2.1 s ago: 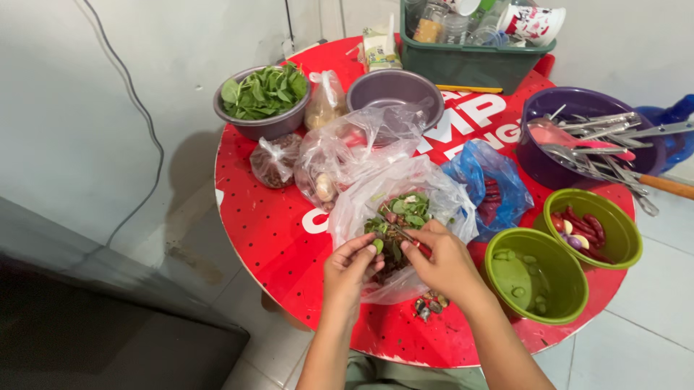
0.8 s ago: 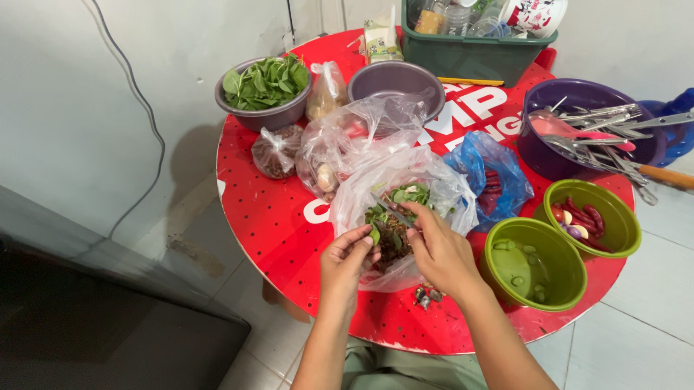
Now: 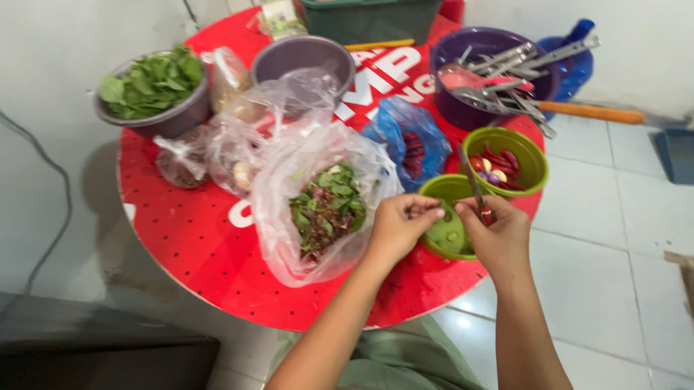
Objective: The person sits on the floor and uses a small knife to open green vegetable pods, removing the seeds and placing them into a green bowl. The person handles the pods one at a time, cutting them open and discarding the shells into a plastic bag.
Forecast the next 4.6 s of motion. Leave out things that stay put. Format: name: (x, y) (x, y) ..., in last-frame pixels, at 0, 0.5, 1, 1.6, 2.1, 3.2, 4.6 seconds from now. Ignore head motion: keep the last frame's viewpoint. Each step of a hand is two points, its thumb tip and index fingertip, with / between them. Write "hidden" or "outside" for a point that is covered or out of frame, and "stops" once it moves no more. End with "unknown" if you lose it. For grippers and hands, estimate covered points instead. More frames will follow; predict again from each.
small knife with red handle: (478, 196) (458, 226) (408, 213) (359, 222) (355, 219) (354, 207) (346, 225)
dark-skinned green bean pod: hidden hidden (379, 220) (338, 219) (345, 215) (333, 217) (330, 216)
left hand: (440, 211)/(439, 203) (405, 261)/(404, 264) (378, 225)/(374, 209) (336, 223)/(331, 211) (339, 227)/(333, 218) (329, 221)/(327, 210) (328, 223)/(330, 218)
right hand: (461, 207)/(463, 205) (442, 225)/(443, 225) (423, 216)/(401, 211) (367, 229)/(350, 209) (357, 222)/(346, 206) (359, 212)/(345, 195) (354, 237)/(339, 210)

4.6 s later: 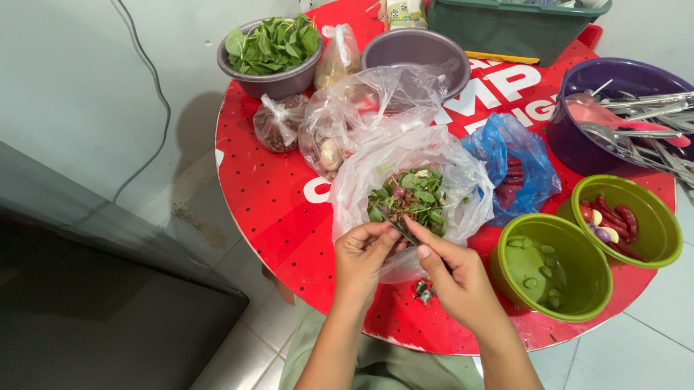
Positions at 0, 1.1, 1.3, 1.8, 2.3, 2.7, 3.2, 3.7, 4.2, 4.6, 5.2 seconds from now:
small knife with red handle: (413, 239) (421, 224) (418, 234) (420, 235) (419, 235) (423, 231) (423, 228) (414, 237) (423, 224) (423, 224) (417, 235)
left hand: (391, 232)/(393, 228) (394, 232)/(395, 216) (395, 233)/(392, 222) (397, 233)/(397, 222) (396, 232)/(396, 221) (396, 231)/(399, 220) (404, 234)/(401, 216) (402, 236)/(400, 222) (394, 234)/(398, 221) (395, 228)/(395, 213) (395, 229)/(399, 218)
right hand: (419, 254)/(409, 222) (430, 240)/(422, 217) (424, 246)/(414, 216) (428, 243)/(414, 220) (423, 247)/(414, 221) (438, 242)/(417, 226) (435, 243)/(424, 220) (424, 247)/(416, 223) (435, 243)/(426, 221) (430, 239)/(421, 210) (424, 244)/(411, 220)

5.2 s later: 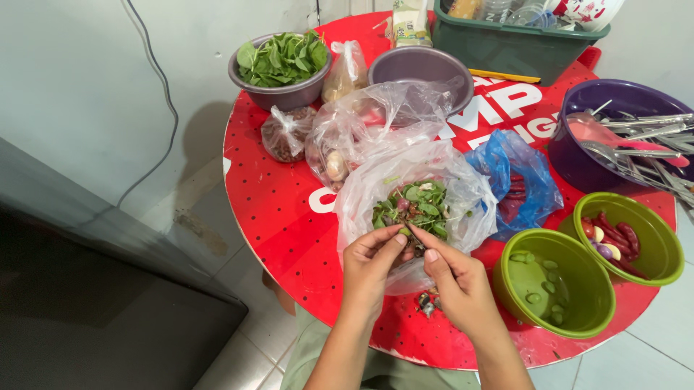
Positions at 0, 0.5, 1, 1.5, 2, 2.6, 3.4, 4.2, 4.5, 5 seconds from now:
small knife with red handle: (421, 245) (421, 239) (422, 246) (425, 243) (421, 245) (430, 239) (434, 237) (421, 246) (421, 238) (421, 245)
right hand: (428, 254)/(416, 230) (435, 252)/(421, 232) (431, 261)/(420, 230) (431, 255)/(422, 231) (425, 262)/(417, 231) (435, 258)/(427, 228) (442, 253)/(436, 226) (426, 258)/(415, 232) stops

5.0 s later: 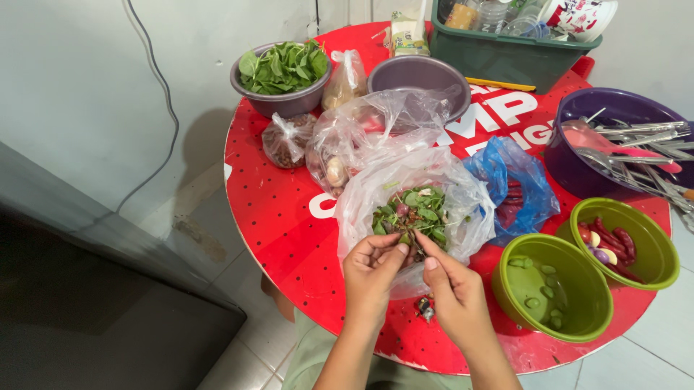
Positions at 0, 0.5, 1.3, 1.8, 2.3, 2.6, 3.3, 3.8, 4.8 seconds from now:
right hand: (428, 264)/(420, 236) (425, 256)/(418, 231) (422, 259)/(415, 235) (430, 259)/(420, 235) (424, 261)/(419, 235) (435, 258)/(418, 238) (441, 256)/(425, 236) (428, 261)/(420, 235) (429, 264)/(421, 237)

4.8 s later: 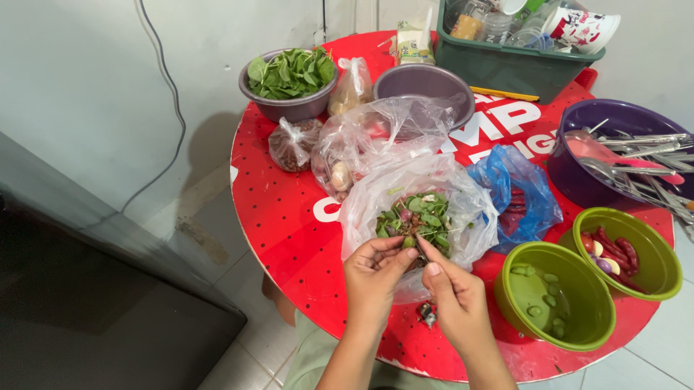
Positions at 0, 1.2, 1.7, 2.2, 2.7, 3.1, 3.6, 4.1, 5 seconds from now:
small knife with red handle: (424, 256) (423, 248) (431, 247) (438, 243) (420, 251) (425, 247) (431, 244) (426, 245) (524, 300)
dark-skinned green bean pod: (409, 243) (410, 244) (409, 248) (405, 250) (402, 241) (407, 244) (401, 243) (390, 243) hidden
left hand: (409, 251)/(403, 240) (406, 252)/(405, 247) (399, 249)/(408, 247) (394, 249)/(402, 253) (393, 241)/(400, 242) (396, 244)/(403, 240) (392, 248)/(392, 235) (382, 249)/(380, 238) (456, 324)/(454, 324)
right hand: (431, 269)/(423, 241) (434, 262)/(421, 238) (443, 262)/(431, 241) (443, 258)/(437, 230) (427, 262)/(416, 237) (439, 257)/(419, 239) (440, 258)/(429, 233) (428, 254)/(419, 234) (517, 304)/(516, 289)

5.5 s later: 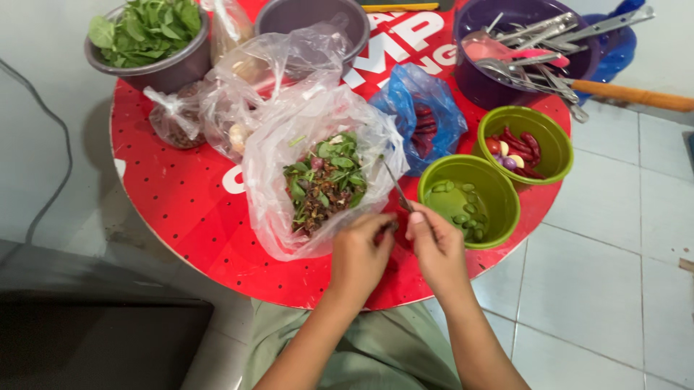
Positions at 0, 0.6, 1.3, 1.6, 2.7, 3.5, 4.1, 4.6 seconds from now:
small knife with red handle: (406, 203) (344, 204) (337, 197) (334, 193) (317, 201) (329, 197) (326, 195) (323, 194)
dark-skinned green bean pod: (388, 225) (323, 201) (317, 193) (315, 189) (311, 195) stops
left hand: (386, 235)/(390, 221) (325, 208)/(321, 193) (318, 199)/(314, 182) (313, 198)/(310, 177) (310, 204)/(308, 194) stops
right hand: (415, 216)/(405, 201) (353, 214)/(340, 193) (349, 200)/(328, 194) (348, 200)/(332, 187) (327, 212)/(318, 190) (340, 207)/(327, 188) stops

